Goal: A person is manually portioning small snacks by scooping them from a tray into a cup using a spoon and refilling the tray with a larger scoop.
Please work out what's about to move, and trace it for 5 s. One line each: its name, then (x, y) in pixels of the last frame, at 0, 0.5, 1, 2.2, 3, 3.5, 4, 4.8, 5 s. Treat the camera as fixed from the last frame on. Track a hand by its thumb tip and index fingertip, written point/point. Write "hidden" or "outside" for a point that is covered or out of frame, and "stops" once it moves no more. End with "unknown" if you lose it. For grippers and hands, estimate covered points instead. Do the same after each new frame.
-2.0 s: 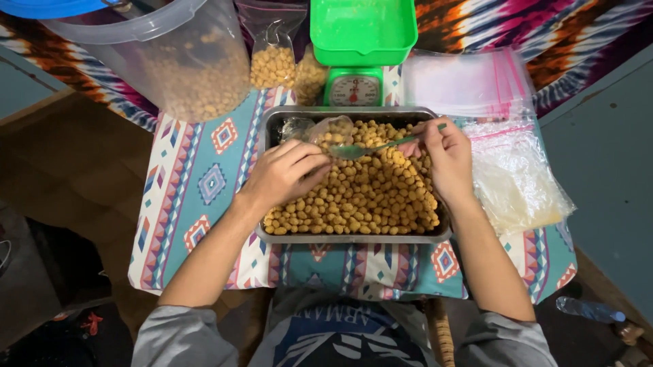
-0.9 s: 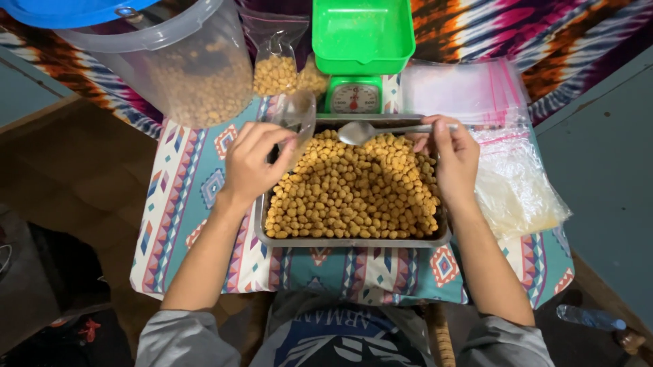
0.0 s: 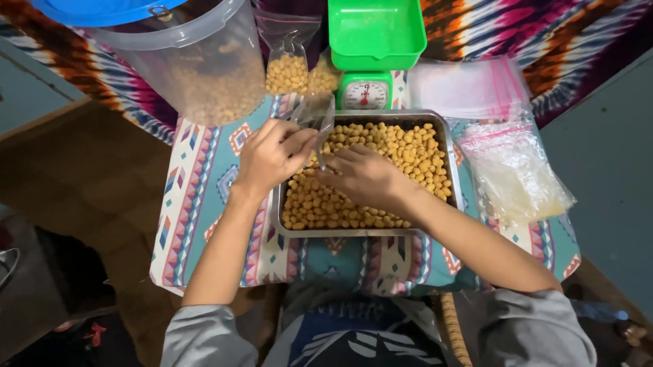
metal spoon: (321, 161) hidden hidden hidden (419, 121) (409, 132) (403, 140) stops
open, partly filled clear zip bag: (315, 121) (316, 122) (326, 129) (326, 132) (330, 138) (336, 137) stops
left hand: (316, 137)/(312, 134) (314, 144)/(311, 140) (326, 154)/(324, 150) (340, 166)/(343, 158) (343, 170)/(344, 162) (350, 171)/(346, 168) stops
right hand: (327, 176)/(314, 173) (336, 181)/(335, 182) (363, 171)/(352, 174) (375, 115)/(368, 112) (444, 84)/(430, 92) (437, 105)/(420, 120) (429, 110)/(412, 123) (444, 102)/(425, 115) (448, 102)/(428, 115)

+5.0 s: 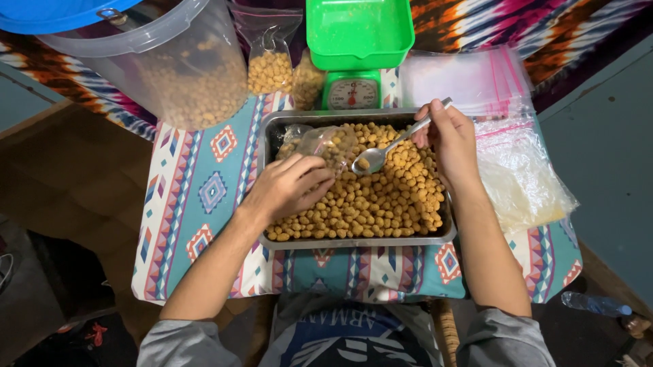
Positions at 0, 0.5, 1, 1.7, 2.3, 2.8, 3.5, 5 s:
metal spoon: (395, 141) (378, 146) (406, 119) (426, 128) (432, 126) (428, 130) (413, 139) (402, 142)
left hand: (332, 181)/(330, 176) (332, 181)/(329, 178) (316, 175)/(325, 165) (312, 158)/(306, 125) (317, 169)/(307, 122) (283, 133)/(290, 118) (277, 126)/(261, 112) (262, 132)/(263, 138)
right hand: (437, 102)/(416, 115) (418, 118)/(401, 129) (463, 95)/(438, 102) (454, 101)/(440, 113) (456, 97)/(443, 107) (459, 99)/(443, 108) (438, 104)/(426, 110) (432, 105)/(413, 113)

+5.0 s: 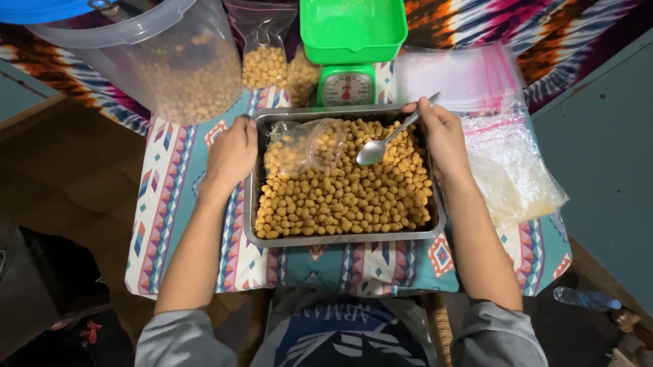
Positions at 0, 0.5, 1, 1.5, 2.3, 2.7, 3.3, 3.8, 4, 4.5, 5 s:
metal spoon: (395, 134) (393, 131) (387, 139) (385, 139) (389, 138) (389, 138) (393, 135) (380, 134) (391, 130) (406, 124) (394, 132)
left hand: (256, 124)/(257, 130) (256, 124)/(259, 137) (259, 121)/(257, 135) (314, 104)/(318, 81) (300, 69)/(280, 53) (292, 78)/(273, 57) (271, 116)/(268, 105) (314, 172)/(307, 119) (289, 134)/(285, 104) (290, 137)/(292, 114) (315, 173)/(305, 117)
right hand: (424, 96)/(406, 105) (420, 96)/(400, 107) (405, 109)/(406, 108) (408, 106)/(402, 112) (412, 105)/(402, 111) (412, 105)/(402, 111) (417, 104)/(407, 108) (404, 108)/(389, 124) (421, 105)/(403, 121) (445, 95)/(424, 112) (421, 102)/(404, 122)

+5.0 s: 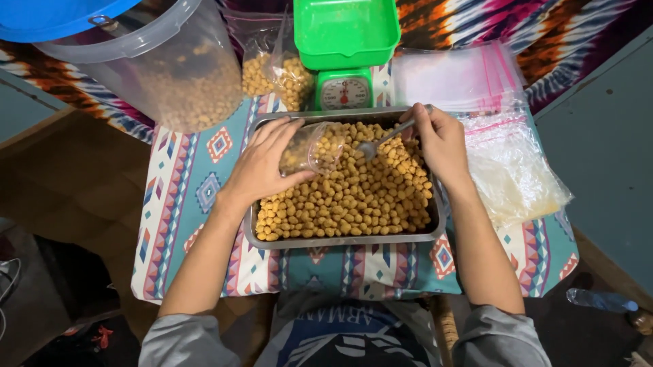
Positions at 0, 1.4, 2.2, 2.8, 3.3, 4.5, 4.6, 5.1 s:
metal spoon: (391, 135) (399, 138) (398, 130) (382, 147) (391, 143) (396, 139) (397, 142) (385, 142)
right hand: (416, 104)/(400, 125) (440, 94)/(421, 112) (436, 97)/(416, 112) (410, 110)/(393, 130) (422, 103)/(403, 125) (438, 96)/(417, 114) (436, 96)/(416, 115) (433, 101)/(406, 120)

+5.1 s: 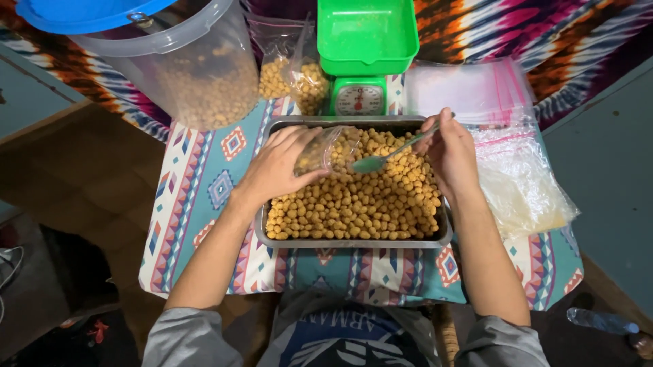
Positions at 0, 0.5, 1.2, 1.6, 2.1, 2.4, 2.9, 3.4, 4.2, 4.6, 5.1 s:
metal spoon: (399, 149) (417, 142) (432, 138) (410, 141) (401, 150) (391, 157) (406, 155) (419, 144) (400, 151) (405, 150) (409, 148)
right hand: (449, 112)/(421, 129) (469, 102)/(442, 121) (487, 101)/(457, 116) (449, 109)/(424, 127) (431, 116)/(412, 137) (417, 121)/(403, 147) (450, 112)/(425, 128) (473, 105)/(444, 121) (423, 118)/(409, 142) (442, 109)/(420, 128) (448, 107)/(426, 124)

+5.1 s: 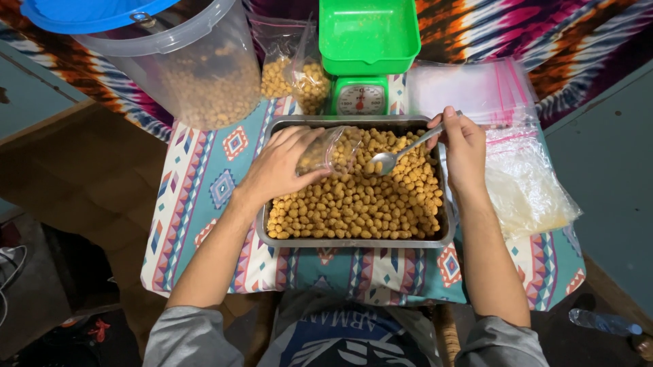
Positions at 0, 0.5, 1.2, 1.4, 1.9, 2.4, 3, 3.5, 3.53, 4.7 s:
metal spoon: (410, 147) (408, 148) (401, 144) (418, 142) (428, 139) stops
right hand: (450, 106)/(428, 124) (454, 107)/(430, 124) (451, 113)/(426, 127) (474, 101)/(446, 119) (488, 99)/(458, 117) (484, 100)/(458, 117) stops

